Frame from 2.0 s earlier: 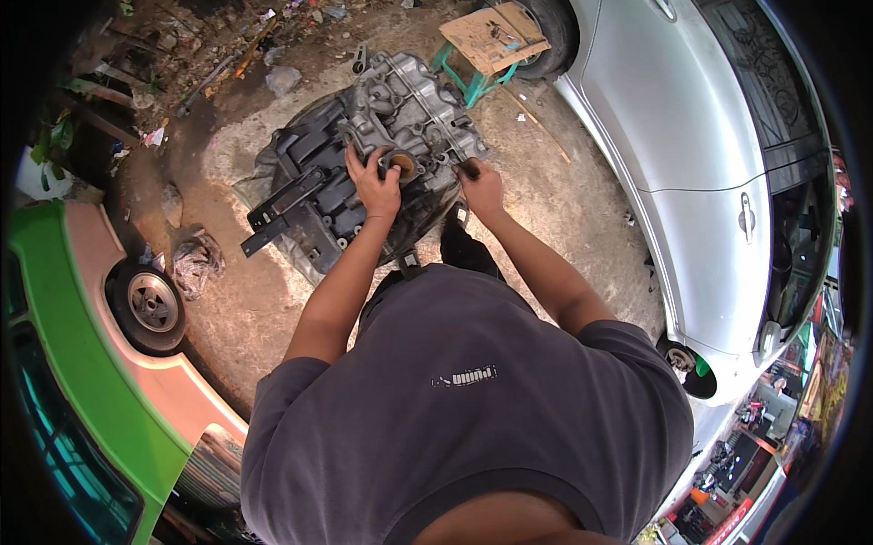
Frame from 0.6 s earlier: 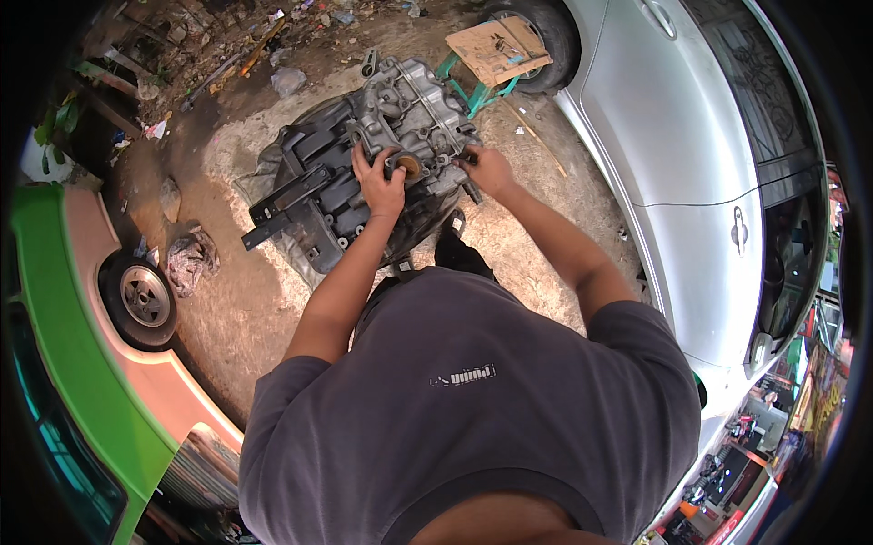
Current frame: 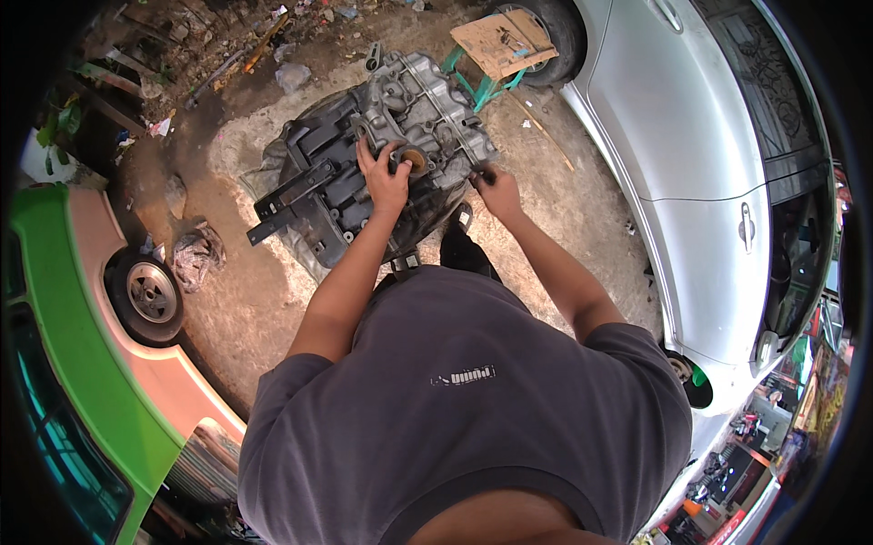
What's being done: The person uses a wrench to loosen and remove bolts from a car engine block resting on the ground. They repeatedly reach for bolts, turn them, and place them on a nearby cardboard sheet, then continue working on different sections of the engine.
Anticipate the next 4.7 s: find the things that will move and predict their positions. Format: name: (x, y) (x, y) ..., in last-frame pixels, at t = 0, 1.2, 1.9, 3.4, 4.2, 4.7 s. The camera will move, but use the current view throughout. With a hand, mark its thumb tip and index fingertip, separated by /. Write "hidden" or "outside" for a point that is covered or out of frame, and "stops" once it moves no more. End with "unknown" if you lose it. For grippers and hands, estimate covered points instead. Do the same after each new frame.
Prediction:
small metal wrench: (482, 172) (464, 131) (460, 129) (464, 131) (466, 136) (462, 174)
right hand: (472, 176)/(477, 173) (460, 148)/(473, 137) (457, 147)/(469, 133) (460, 149)/(471, 135) (460, 152)/(469, 142) (455, 168)/(460, 168)

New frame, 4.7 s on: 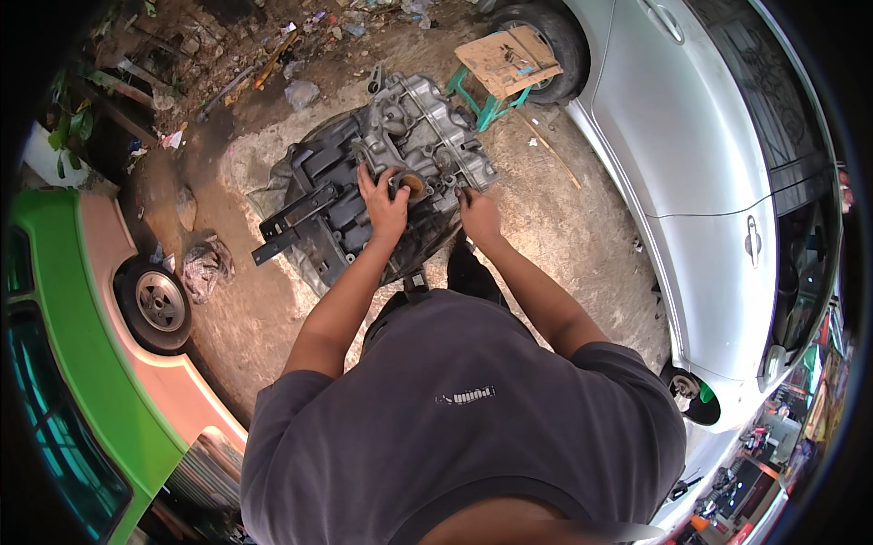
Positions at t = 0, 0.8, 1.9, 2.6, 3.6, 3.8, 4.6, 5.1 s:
small metal wrench: (462, 196) (476, 163) (472, 177) (475, 162) (470, 176) (463, 194) (470, 158) (462, 157)
right hand: (456, 190)/(461, 190) (465, 170)/(476, 165) (461, 181)/(472, 176) (466, 173)/(474, 163) (462, 180)/(472, 173) (453, 190)/(464, 186) (467, 171)/(473, 162) (465, 165)/(465, 157)

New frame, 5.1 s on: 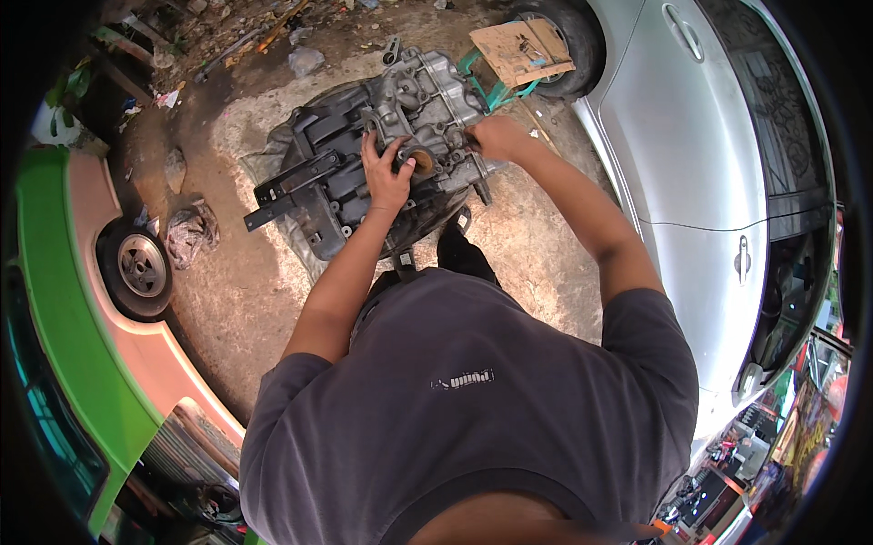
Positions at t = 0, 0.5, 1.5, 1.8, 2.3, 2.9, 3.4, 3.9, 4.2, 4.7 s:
small metal wrench: (472, 139) (475, 167) (473, 137) (468, 138) (475, 141) (480, 151) (481, 178) (479, 138) (470, 138) (469, 172)
right hand: (474, 147)/(474, 140) (469, 167)/(474, 161) (470, 152)/(478, 142) (467, 153)/(475, 142) (468, 157)/(478, 144) (468, 158)/(480, 152) (469, 178)/(481, 182) (469, 154)/(483, 144) (464, 154)/(478, 142) (460, 174)/(472, 168)

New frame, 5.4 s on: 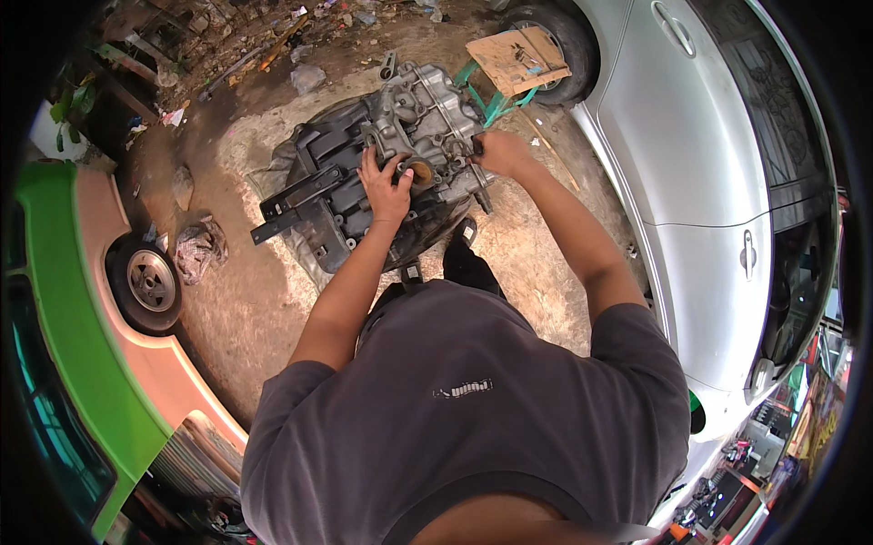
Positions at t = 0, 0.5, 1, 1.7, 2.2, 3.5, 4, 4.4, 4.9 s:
small metal wrench: (477, 147) (473, 158) (471, 179) (489, 166) (485, 148) (476, 158) (476, 168) (479, 167) (489, 142)
right hand: (470, 161)/(481, 149) (465, 167)/(473, 159) (464, 177)/(476, 177) (485, 170)/(493, 172) (476, 160)/(484, 155) (468, 167)/(483, 164) (479, 172)/(483, 171) (468, 170)/(483, 169) (471, 151)/(485, 138)

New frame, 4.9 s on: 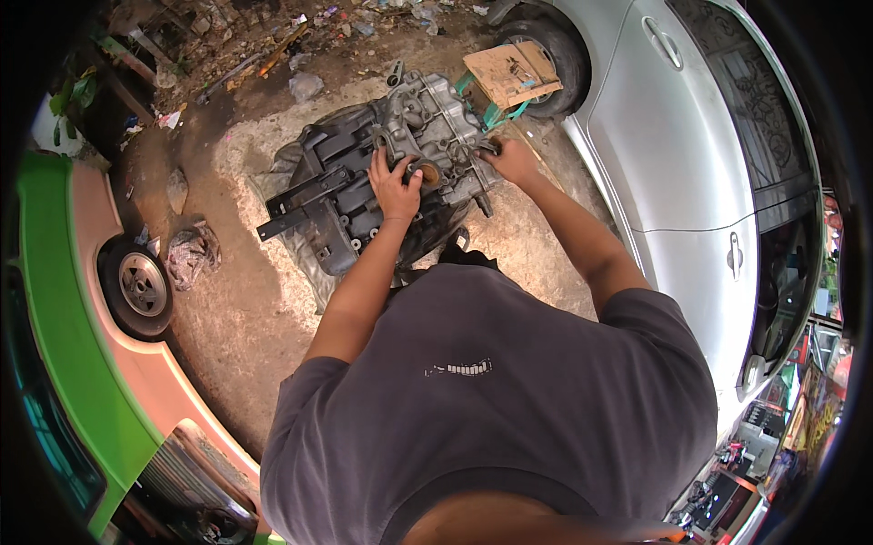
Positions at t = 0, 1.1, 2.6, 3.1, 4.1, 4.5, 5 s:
small metal wrench: (490, 149) (499, 181) (598, 164) (583, 121) (509, 105) (508, 105) (515, 102)
left hand: (421, 170)/(412, 158) (415, 172)/(408, 158) (560, 126)/(552, 121) (537, 97)/(531, 95) (496, 123)/(491, 126) (496, 119)/(491, 120) (498, 116)/(493, 118)
right hand: (474, 157)/(486, 146) (487, 185)/(488, 180) (603, 168)/(596, 167) (583, 121)/(583, 128) (509, 106)/(512, 107) stops

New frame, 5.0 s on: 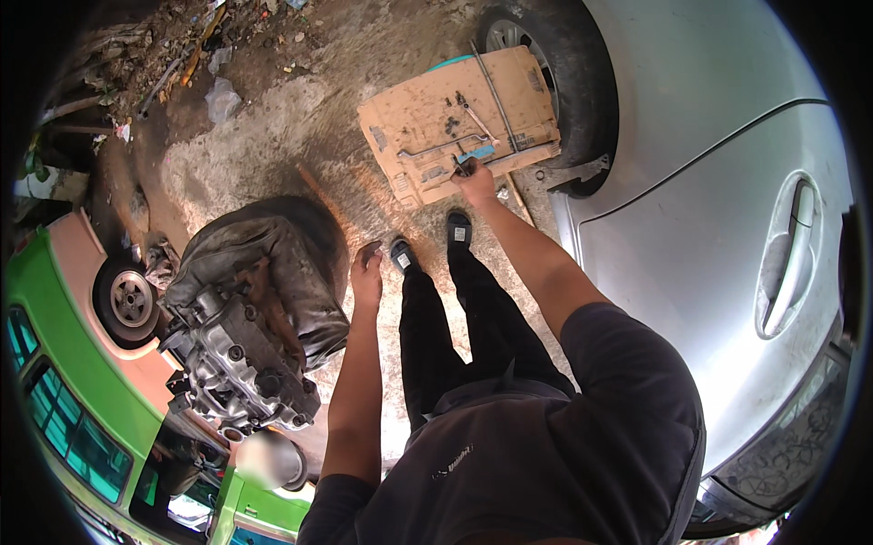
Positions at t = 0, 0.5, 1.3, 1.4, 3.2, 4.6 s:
small metal wrench: (462, 168) (476, 150) (486, 130) (489, 133) (511, 350) (407, 429)
left hand: (378, 253)/(378, 244) (390, 253)/(390, 245) (385, 265)/(386, 255) (384, 264)/(385, 255) (395, 324)/(400, 302) (301, 429)/(302, 415)
right hand: (450, 175)/(458, 170) (466, 157)/(474, 155) (478, 135)/(485, 129) (483, 137)/(490, 132) (498, 361)/(498, 346) (396, 435)/(399, 423)

